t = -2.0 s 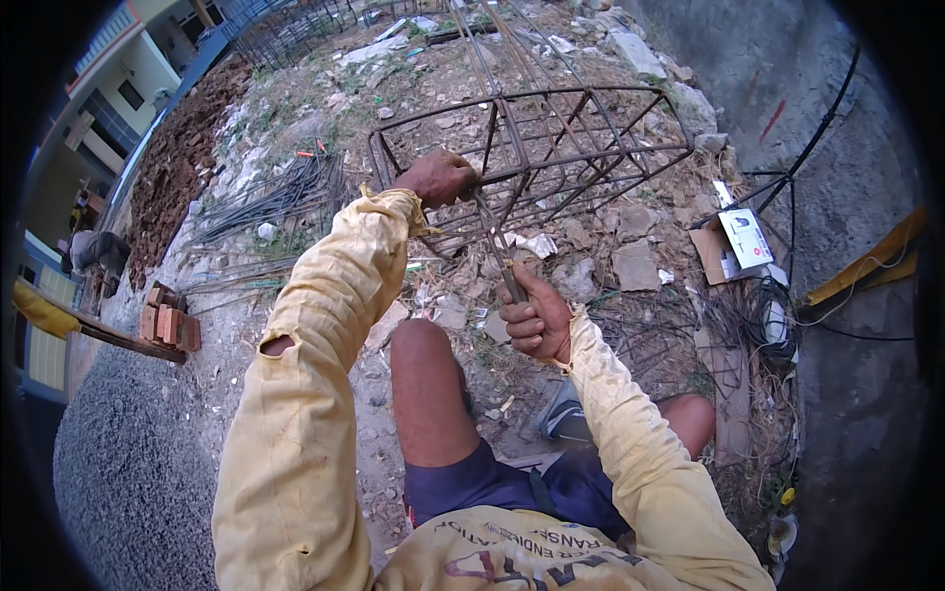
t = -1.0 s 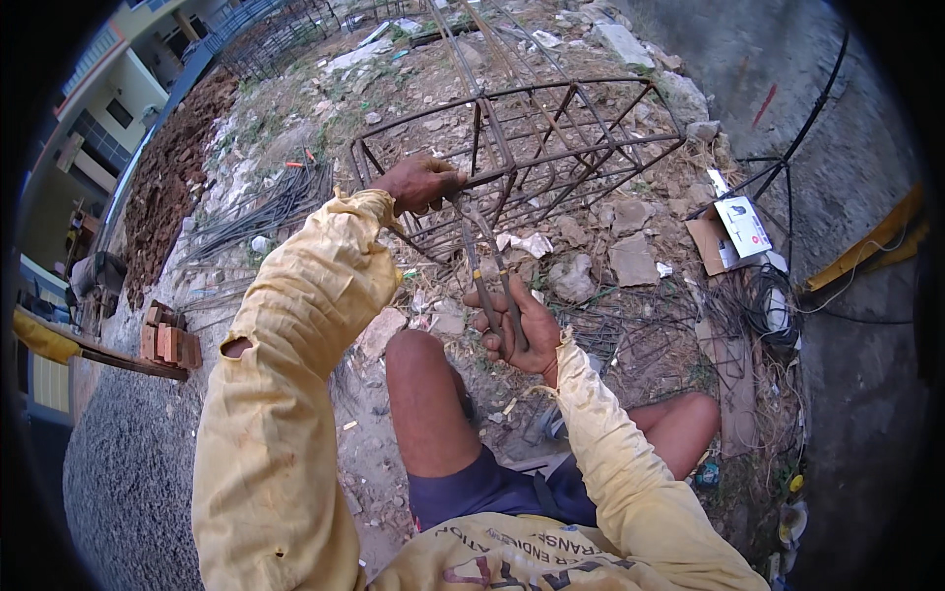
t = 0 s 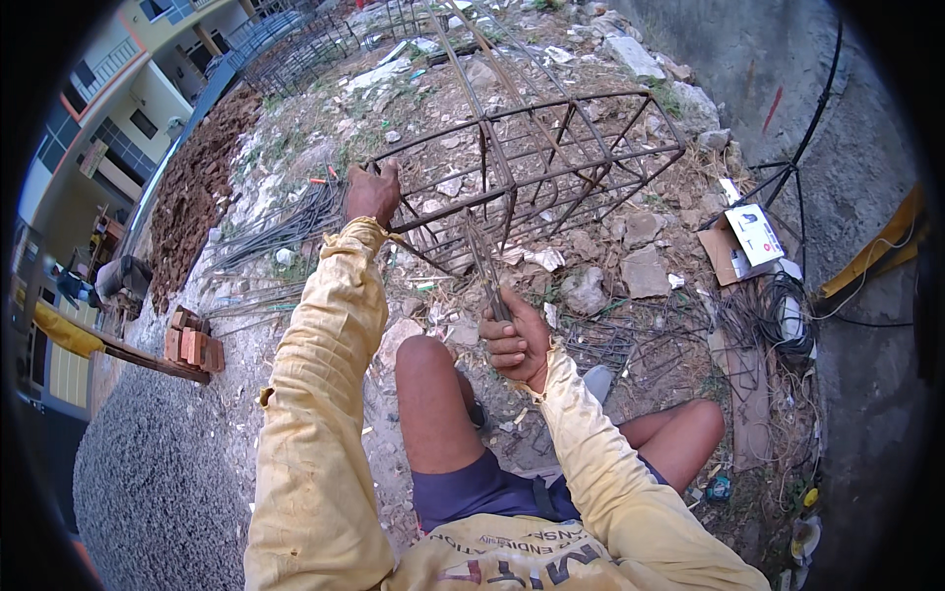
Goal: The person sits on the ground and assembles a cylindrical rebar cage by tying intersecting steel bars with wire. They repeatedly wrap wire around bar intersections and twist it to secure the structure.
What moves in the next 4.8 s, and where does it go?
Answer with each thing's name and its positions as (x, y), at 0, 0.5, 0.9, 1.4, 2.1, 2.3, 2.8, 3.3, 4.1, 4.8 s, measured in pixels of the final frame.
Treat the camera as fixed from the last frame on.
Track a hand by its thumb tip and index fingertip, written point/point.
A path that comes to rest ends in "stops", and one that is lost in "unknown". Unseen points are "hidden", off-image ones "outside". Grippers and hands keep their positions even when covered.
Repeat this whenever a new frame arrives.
long-handled steel pincers: (487, 273) (520, 275) (509, 281) (504, 288) (480, 297) (481, 324) (633, 320) (598, 247) (527, 277) (518, 274)
left hand: (391, 165)/(356, 176) (384, 181)/(353, 183) (384, 182)/(353, 181) (385, 183)/(353, 182) stops
right hand: (507, 288)/(493, 311) (534, 303)/(559, 282) (545, 295)/(510, 320) (525, 305)/(504, 330) (493, 355)/(483, 338) (519, 370)/(507, 358) (621, 363)/(619, 363) (599, 295)/(592, 258) (549, 311)/(544, 284) (521, 296)/(544, 310)

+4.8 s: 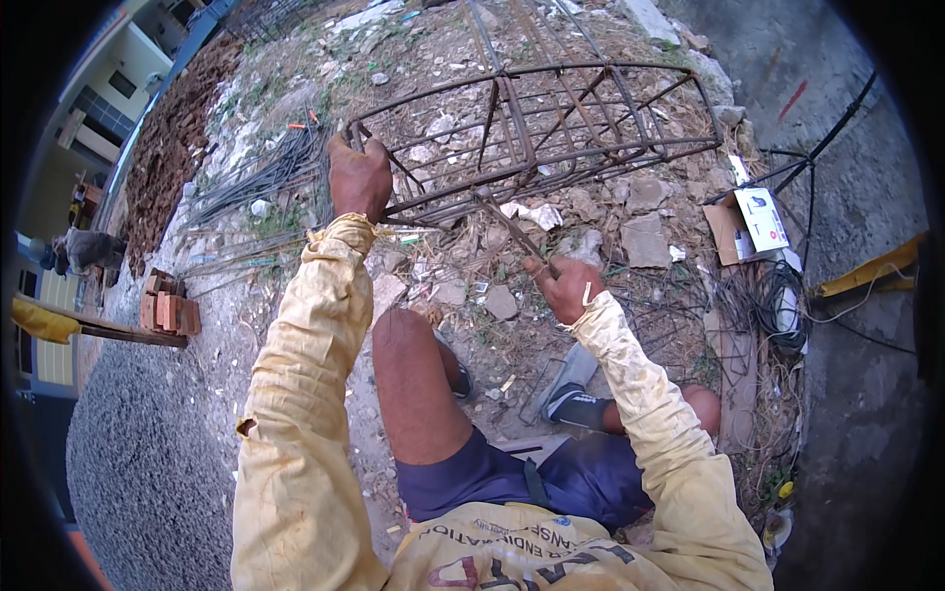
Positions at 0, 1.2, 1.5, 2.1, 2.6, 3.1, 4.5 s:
long-handled steel pincers: (521, 241) (499, 289) (494, 288) (504, 273) (494, 283) (523, 273) (516, 276)
left hand: (374, 136)/(343, 136) (378, 142)/(344, 143) (372, 142)/(340, 139) (376, 148)/(347, 148) (379, 151)/(349, 146) (379, 152)/(343, 151) (397, 164)/(351, 157)
right hand: (524, 267)/(548, 283) (532, 291)/(483, 316) (518, 284)/(492, 311) (503, 296)/(515, 297) (509, 313)/(503, 345) (523, 307)/(553, 292) (519, 308)/(503, 302)

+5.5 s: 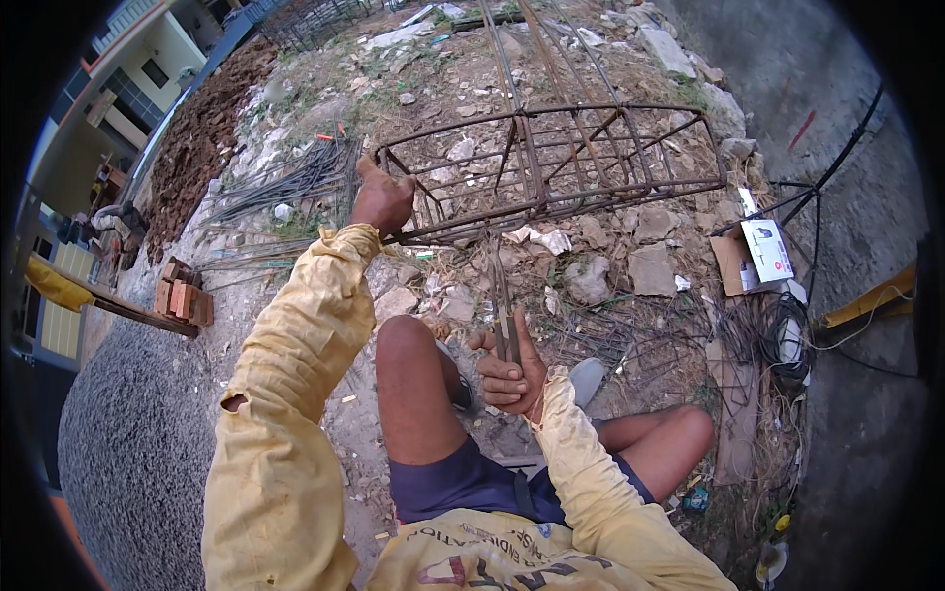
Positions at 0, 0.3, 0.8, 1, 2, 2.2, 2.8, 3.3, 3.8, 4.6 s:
long-handled steel pincers: (501, 303) (509, 337) (503, 297) (499, 294) (499, 295) (502, 291) (491, 309) (498, 312) (495, 288) (505, 313)
right hand: (527, 319)/(476, 342) (503, 354)/(500, 346) (503, 333)/(508, 291) (494, 323)/(500, 282) (497, 320)/(485, 315) (498, 306)/(498, 313) (504, 306)/(477, 319) (505, 311)/(482, 309) (503, 299)/(461, 318) (506, 315)/(491, 322)

